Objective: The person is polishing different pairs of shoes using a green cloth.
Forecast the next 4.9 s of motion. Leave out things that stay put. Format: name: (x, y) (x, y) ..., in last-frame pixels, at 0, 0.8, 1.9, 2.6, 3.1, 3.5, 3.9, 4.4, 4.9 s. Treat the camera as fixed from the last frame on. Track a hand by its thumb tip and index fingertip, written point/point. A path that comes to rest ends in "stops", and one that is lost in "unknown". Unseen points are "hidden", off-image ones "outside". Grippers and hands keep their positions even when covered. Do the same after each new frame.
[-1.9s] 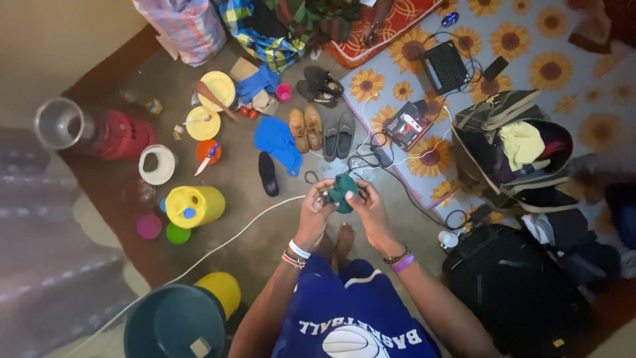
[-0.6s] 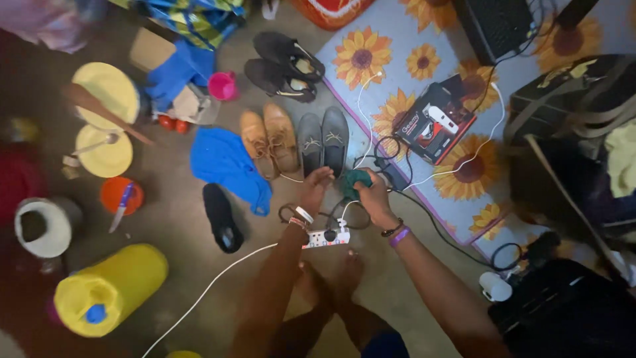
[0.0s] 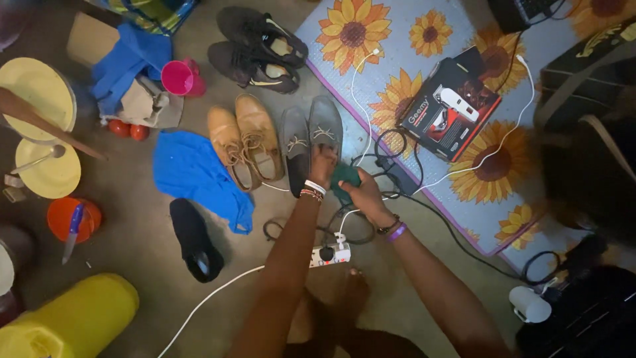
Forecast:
green cloth: (344, 181) (396, 312) hidden hidden hidden hidden hidden hidden hidden
grey loafer with pale laces: (325, 136) (332, 210) outside outside outside outside outside outside outside
left hand: (334, 156)/(335, 150) (309, 308)/(324, 252) unknown
right hand: (340, 184)/(343, 177) (384, 333)/(398, 272) unknown

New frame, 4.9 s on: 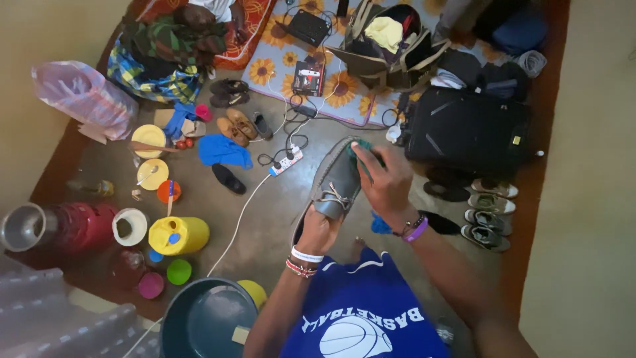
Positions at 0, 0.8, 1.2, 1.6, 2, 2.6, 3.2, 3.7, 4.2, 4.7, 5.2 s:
green cloth: (365, 154) (387, 154) (381, 150) (380, 154) (394, 149) (383, 140) (391, 144) (398, 138) (379, 147) (350, 181) (355, 183)
grey loafer with pale laces: (334, 186) (349, 176) (349, 176) (349, 176) (349, 175) (350, 184) (351, 186) (352, 182) (347, 182) (341, 175) (345, 179)
left hand: (329, 196)/(338, 185) (343, 189)/(349, 178) (348, 187)/(352, 171) (345, 187)/(350, 171) (340, 187)/(350, 178) (359, 205)/(362, 189) (338, 198)/(348, 190) (337, 193)/(349, 186) (338, 192)/(344, 179) (330, 186)/(342, 169) (346, 193)/(353, 180)
right hand: (360, 160)/(355, 143) (384, 152)/(385, 136) (380, 153)/(376, 129) (379, 155)/(381, 133) (390, 141)/(394, 128) (374, 140)/(381, 126) (381, 142)/(387, 134) (391, 129)/(397, 124) (373, 149)/(379, 135) (367, 185)/(348, 169) (365, 185)/(349, 177)

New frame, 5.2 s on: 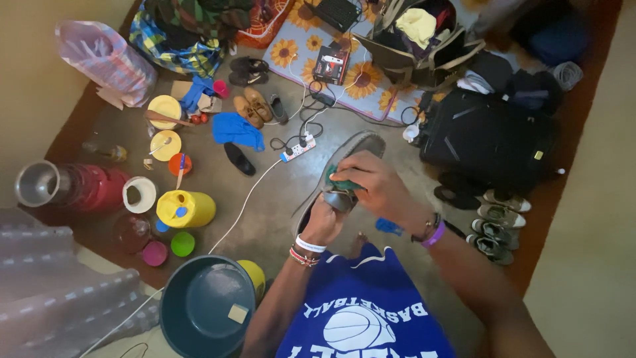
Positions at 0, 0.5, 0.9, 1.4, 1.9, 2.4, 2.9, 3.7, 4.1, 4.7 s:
green cloth: (341, 181) (366, 152) (342, 183) (369, 155) (350, 194) (373, 170) (307, 202) (299, 201) (324, 183) (326, 184)
grey loafer with pale laces: (338, 174) (339, 177) (336, 173) (330, 192) (325, 194) (322, 198) (347, 184) (349, 184) (327, 192) (319, 193)
left hand: (337, 188)/(345, 176) (336, 190)/(345, 178) (346, 203)/(353, 194) (337, 207)/(343, 198) (353, 202)/(355, 190) (357, 198)/(357, 183) (323, 203)/(303, 199) (368, 208)/(371, 197) (344, 205)/(350, 195) (355, 204)/(355, 189)
right hand: (352, 184)/(335, 174) (379, 163)/(367, 150) (357, 188)/(339, 177) (377, 156)/(367, 144) (363, 191)/(343, 188) (384, 171)/(366, 164) (323, 223)/(299, 216) (319, 226)/(299, 224) (336, 204)/(324, 189) (346, 199)/(328, 193)

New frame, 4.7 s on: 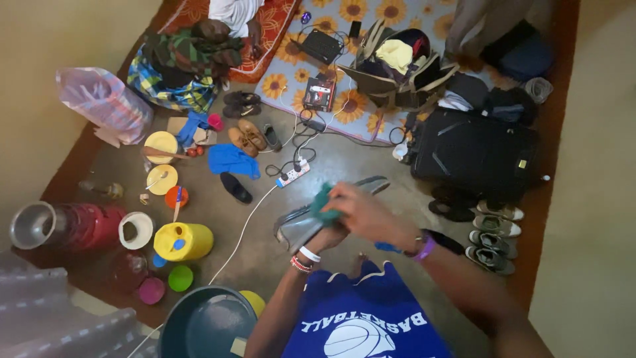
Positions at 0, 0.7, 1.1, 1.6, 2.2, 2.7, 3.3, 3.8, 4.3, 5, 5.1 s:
green cloth: (324, 203) (349, 197) (332, 211) (372, 184) (363, 176) (372, 168) (352, 175) (337, 181) (341, 161) (336, 202) (345, 182)
grey loafer with pale laces: (318, 216) (317, 215) (321, 211) (326, 207) (329, 205) (335, 198) (334, 182) (328, 177) (332, 185) (307, 173) (311, 174)
left hand: (354, 224)/(353, 209) (355, 216)/(361, 200) (350, 225)/(356, 212) (330, 224)/(331, 222) (324, 217)/(332, 206) (318, 197)/(334, 190) (323, 192)/(337, 180) (314, 188)/(327, 176) (319, 192)/(330, 183) (288, 182)/(293, 178) (295, 185)/(300, 177)
right hand: (343, 217)/(326, 212) (360, 201)/(351, 198) (344, 219)/(326, 211) (392, 188)/(372, 183) (380, 186)/(363, 178) (379, 184)/(371, 166) (357, 194)/(350, 175) (347, 208)/(335, 188) (358, 175)/(356, 144) (345, 215)/(348, 202) (348, 197)/(356, 191)

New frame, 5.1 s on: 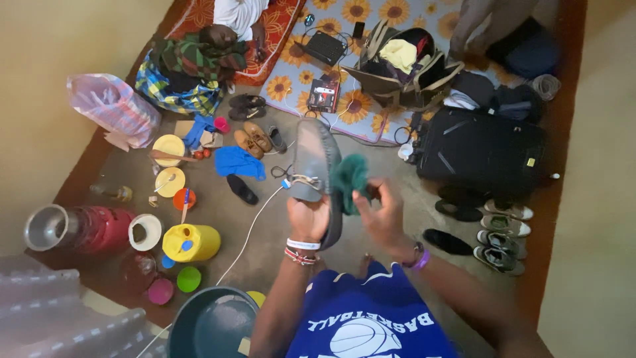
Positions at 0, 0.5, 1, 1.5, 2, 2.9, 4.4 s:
green cloth: (350, 181) (358, 167) (347, 201) (356, 164) (336, 197) (339, 196) (339, 180)
grey loafer with pale laces: (316, 174) (332, 179) (322, 175) (337, 184) (317, 170) (315, 170) (330, 168)
left hand: (300, 185)/(305, 177) (315, 189)/(323, 186) (302, 186)/(310, 181) (321, 191)/(333, 182) (299, 183)/(309, 170) (298, 181)/(307, 168) (314, 179)/(329, 166)
right hand: (353, 196)/(361, 190) (356, 174)/(371, 152) (346, 207)/(356, 203) (357, 168)/(361, 156) (339, 217)/(345, 202) (344, 222)/(343, 203) (353, 194)/(349, 175)

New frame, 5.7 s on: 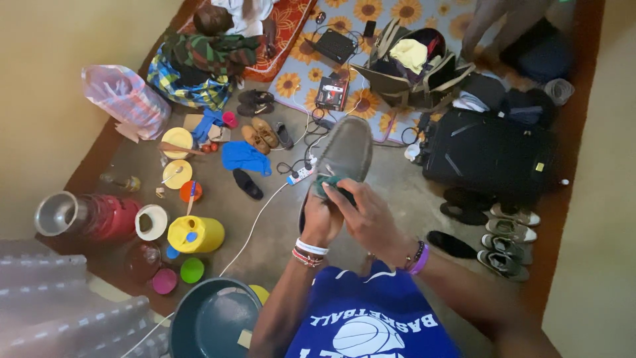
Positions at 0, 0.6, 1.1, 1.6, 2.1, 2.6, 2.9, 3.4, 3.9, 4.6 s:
green cloth: (333, 188) (346, 206) (363, 163) (364, 170) (361, 144) (360, 143) (378, 140) (338, 184) (316, 200) (326, 197)
grey loafer with pale laces: (340, 166) (321, 163) (338, 175) (342, 174) (344, 181) (340, 187) (342, 191) (323, 202) (348, 190) (318, 195)
left hand: (322, 181)/(334, 178) (304, 177)/(310, 167) (327, 188)/(338, 176) (335, 187)/(348, 174) (353, 198)/(358, 182) (340, 213)/(348, 203) (351, 210)/(354, 191) (357, 221)/(362, 210) (354, 214)/(359, 198) (353, 221)/(356, 201)
right hand: (340, 210)/(326, 188) (351, 208)/(349, 195) (364, 167)/(367, 156) (360, 178)/(361, 165) (362, 158)/(356, 144) (373, 158)/(357, 151) (393, 146)/(380, 137) (345, 209)/(327, 204) (331, 214)/(309, 204) (325, 220)/(323, 198)

